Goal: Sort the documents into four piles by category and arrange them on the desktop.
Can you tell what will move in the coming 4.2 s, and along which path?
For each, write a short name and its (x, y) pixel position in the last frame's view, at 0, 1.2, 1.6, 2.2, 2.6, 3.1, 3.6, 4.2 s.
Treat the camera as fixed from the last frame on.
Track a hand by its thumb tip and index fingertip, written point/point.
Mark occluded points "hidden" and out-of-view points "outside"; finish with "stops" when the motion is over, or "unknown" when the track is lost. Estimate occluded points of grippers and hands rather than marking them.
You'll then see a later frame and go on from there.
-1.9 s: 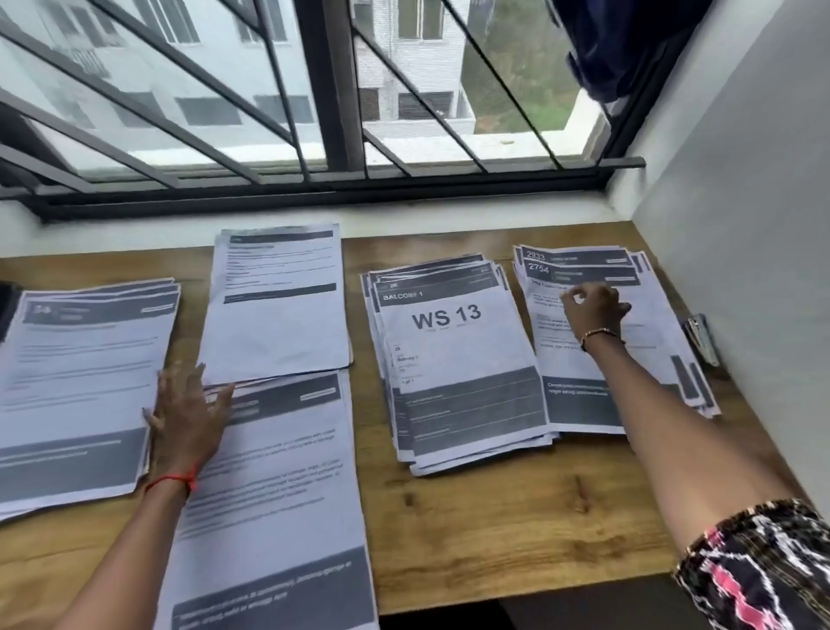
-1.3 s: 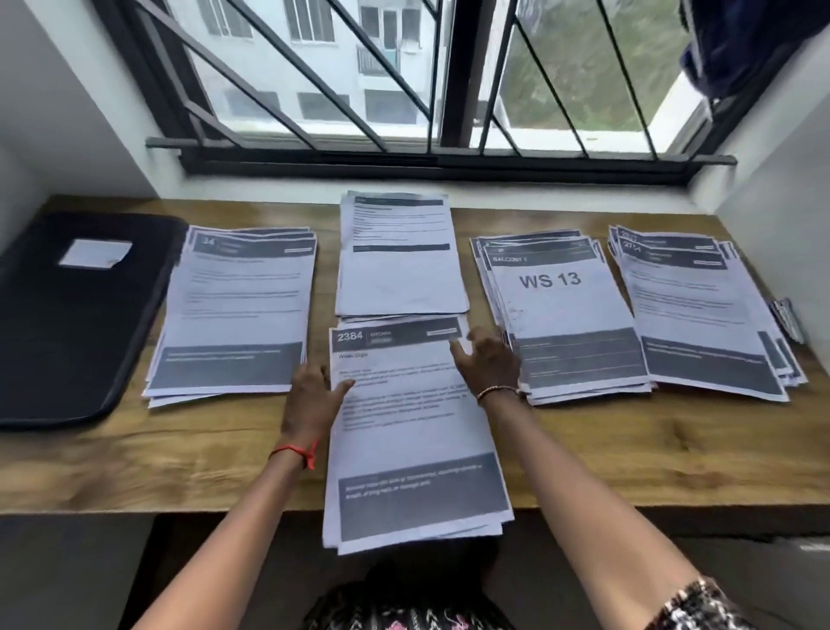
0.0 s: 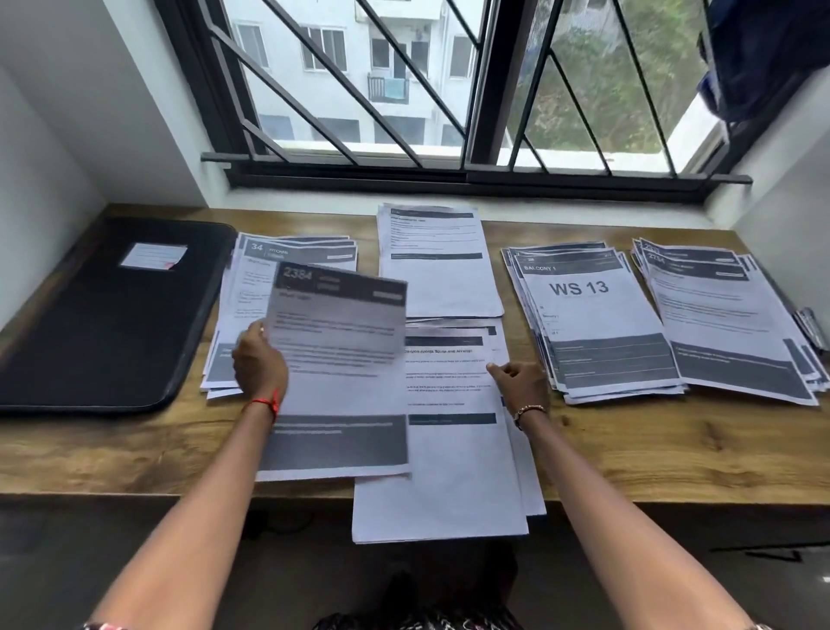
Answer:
printed sheet headed 2384: (337, 370) (265, 344) stops
printed sheet with two thin dark bands: (451, 435) (449, 435) (455, 435) (446, 407) (435, 348) (436, 265) (439, 263) (436, 237)
printed sheet with two thin dark bands: hidden hidden hidden (470, 487) (470, 487) (470, 487) (454, 404) (434, 357)
left hand: (254, 339)/(261, 324) (378, 353)/(360, 360) (395, 373)/(382, 367) (380, 356)/(382, 350) (354, 298)/(350, 298) (380, 363)/(357, 339) (390, 386)/(377, 382) (369, 322)/(369, 322)
right hand: (486, 364)/(489, 381) (486, 376)/(505, 365) (487, 380)/(506, 364) (493, 363)/(506, 363) (496, 349)/(496, 336) (485, 252)/(490, 241) (481, 246)/(487, 245) (492, 272)/(479, 295)

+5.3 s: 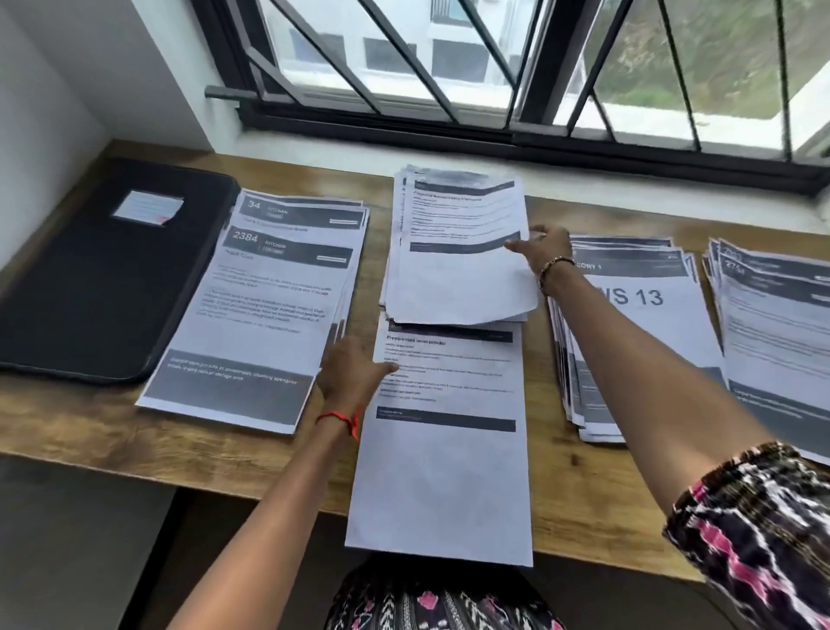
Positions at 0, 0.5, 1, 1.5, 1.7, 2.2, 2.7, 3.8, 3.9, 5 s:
printed sheet with two thin dark bands: (463, 249) (465, 254) (458, 211) hidden hidden hidden hidden hidden hidden hidden
printed sheet with two thin dark bands: (445, 435) (445, 449) (433, 369) (465, 258) (470, 259) hidden hidden hidden hidden hidden
paper stack with thin dark bands: (456, 244) (456, 244) (456, 244) (456, 244) (456, 244) (467, 232) (468, 73) (452, 235) (448, 279) (454, 279)
left hand: (400, 363)/(369, 370) (397, 375)/(393, 376) (364, 306)/(363, 303) (400, 233)/(383, 217) (399, 230)/(396, 230) (417, 228)/(421, 220) (419, 116)/(419, 110) (411, 247)/(415, 241) (405, 276)/(403, 269) (416, 229)/(401, 232)
right hand: (503, 243)/(528, 233) (511, 266)/(527, 261) (492, 312)/(503, 294) (526, 253)/(524, 241) (515, 232)/(517, 244) (484, 228)/(503, 234) (517, 125)/(537, 107) (498, 258)/(510, 242) (493, 285)/(504, 276) (519, 229)/(519, 244)

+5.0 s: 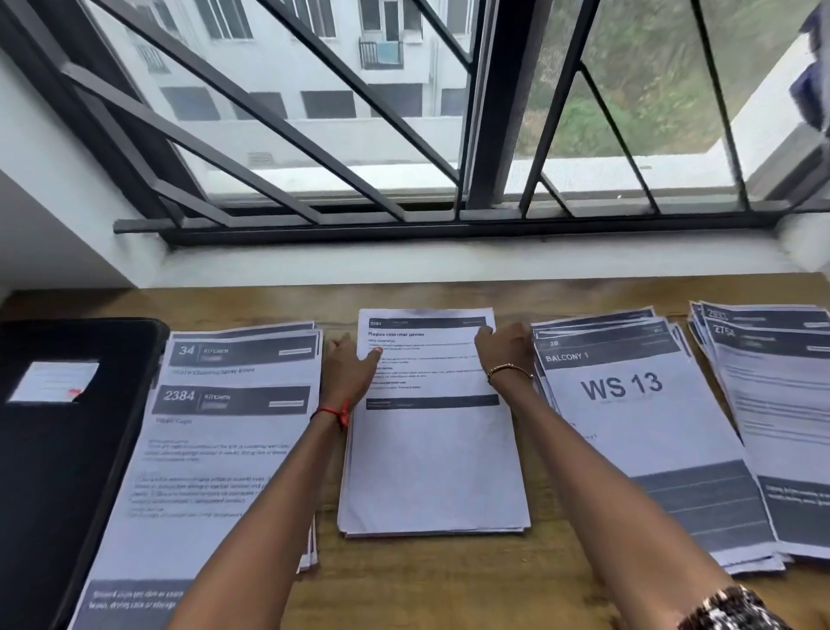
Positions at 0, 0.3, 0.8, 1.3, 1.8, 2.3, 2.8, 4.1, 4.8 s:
paper stack headed 34 / 2384 Kitchen: (214, 468) (214, 468) (214, 468) (214, 468) (214, 468) (214, 468) (214, 468) (226, 487) (133, 352)
left hand: (379, 346)/(363, 349) (456, 504)/(435, 389) (452, 524)/(421, 413) (372, 440)/(352, 408) (375, 445)/(363, 416) (371, 427)/(373, 405) (329, 416)/(313, 384) (193, 475)/(128, 441) (81, 369)/(79, 350)
right hand: (492, 329)/(495, 342) (441, 311)/(438, 296) (430, 316)/(430, 295) (485, 414)/(501, 385) (480, 427)/(496, 389) (496, 398)/(509, 380) (484, 366)/(477, 365) (269, 442)/(321, 426) (216, 354)/(249, 344)

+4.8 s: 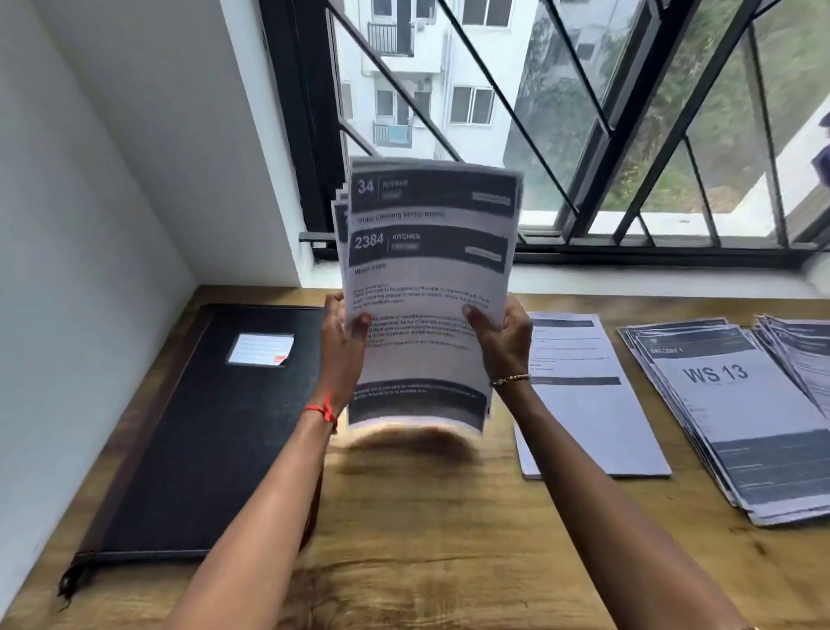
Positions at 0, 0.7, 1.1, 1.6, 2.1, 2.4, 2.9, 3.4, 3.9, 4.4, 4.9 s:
paper stack headed 34 / 2384 Kitchen: (421, 296) (423, 330) (418, 380) (415, 413) (414, 413) (414, 410) (416, 411) (409, 411) stops
paper stack marked WS 13: (742, 416) (742, 416) (742, 416) (742, 416) (742, 416) (742, 416) (742, 416) (742, 416) (742, 416) (706, 422) (697, 429)
left hand: (369, 311)/(360, 300) (387, 340)/(382, 331) (382, 372)/(375, 363) (377, 393)/(351, 383) (378, 371)/(351, 372) (459, 484)/(442, 389) (448, 515)/(436, 436) (459, 431)/(439, 378) (576, 397)/(562, 370) (700, 381)/(674, 387) (705, 392)/(685, 386)
right hand: (464, 306)/(480, 303) (458, 342)/(470, 340) (455, 367)/(465, 355) (460, 373)/(474, 373) (469, 350)/(471, 365) (454, 335)/(448, 318) (438, 332)/(427, 324) (467, 355)/(463, 339) (616, 377)/(611, 374) (759, 369)/(765, 365) (758, 367)/(760, 365)

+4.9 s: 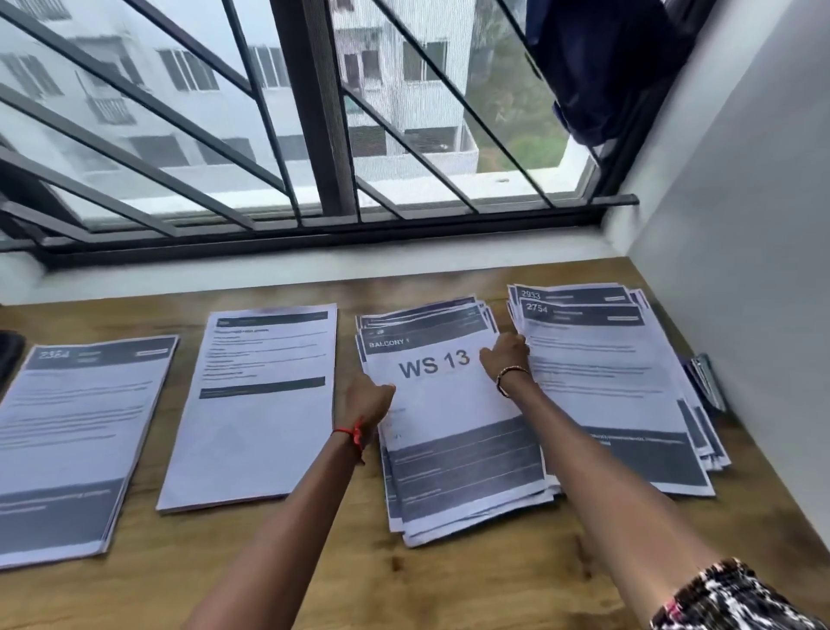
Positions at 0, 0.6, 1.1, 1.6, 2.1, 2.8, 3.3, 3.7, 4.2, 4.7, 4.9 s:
paper stack marked WS 13: (454, 416) (424, 351) (436, 303) (436, 296) (433, 390) (430, 398) (431, 392) stops
left hand: (394, 388)/(392, 380) (367, 330)/(366, 306) (377, 337)/(374, 323) (368, 341)/(379, 321) (386, 396)/(382, 384) (382, 346)/(361, 337) (474, 502)/(457, 406) (468, 494)/(450, 416) (391, 328)/(362, 313) (415, 356)/(364, 316) (434, 464)/(401, 367)
right hand: (484, 349)/(498, 343) (461, 307)/(480, 305) (469, 318)/(490, 309) (466, 322)/(483, 315) (473, 368)/(490, 368) (475, 324)/(483, 344) (425, 299)/(423, 283) (413, 304)/(417, 294) (469, 309)/(477, 307) (458, 312)/(471, 293) (410, 305)/(401, 287)

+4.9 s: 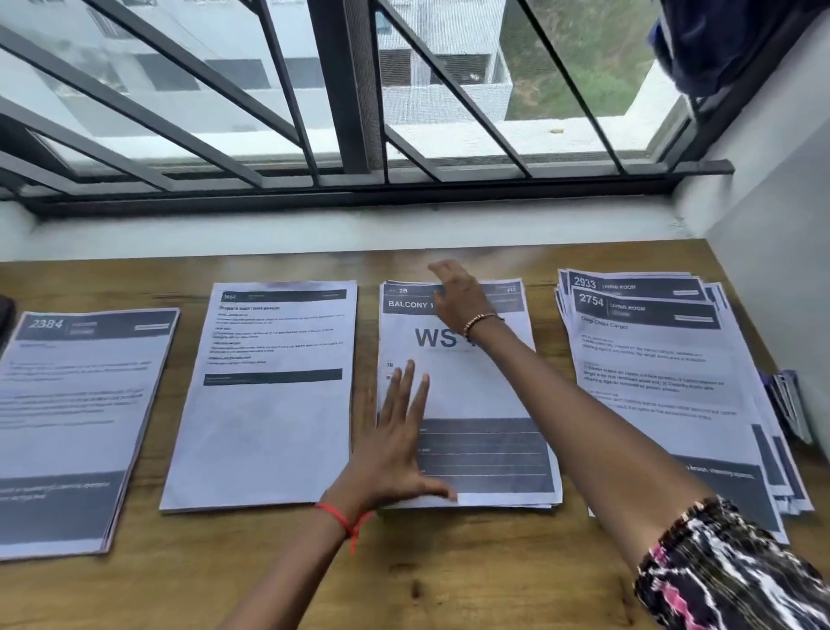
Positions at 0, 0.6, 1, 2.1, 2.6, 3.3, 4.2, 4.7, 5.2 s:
paper stack marked WS 13: (464, 390) (464, 397) (464, 396) (465, 403) (463, 411) stops
paper stack headed 2754 Living Room: (674, 392) (674, 392) (674, 392) (674, 392) (674, 392) (654, 402) (656, 336) (720, 272) (691, 287)
left hand: (465, 492)/(430, 372) (444, 526)/(418, 425) (444, 512)/(412, 407) (396, 437)/(377, 394) (468, 408)/(452, 355) (629, 364)/(597, 359) (611, 317)/(612, 300) (643, 281)/(652, 257) (642, 309)/(628, 290)
right hand: (442, 289)/(431, 266) (415, 296)/(397, 284) (432, 284)/(430, 254) (502, 397)/(534, 361) (597, 396)/(610, 387) (721, 348)/(753, 344) (720, 297)/(730, 283) (819, 254)/(826, 246) (746, 312)/(759, 309)

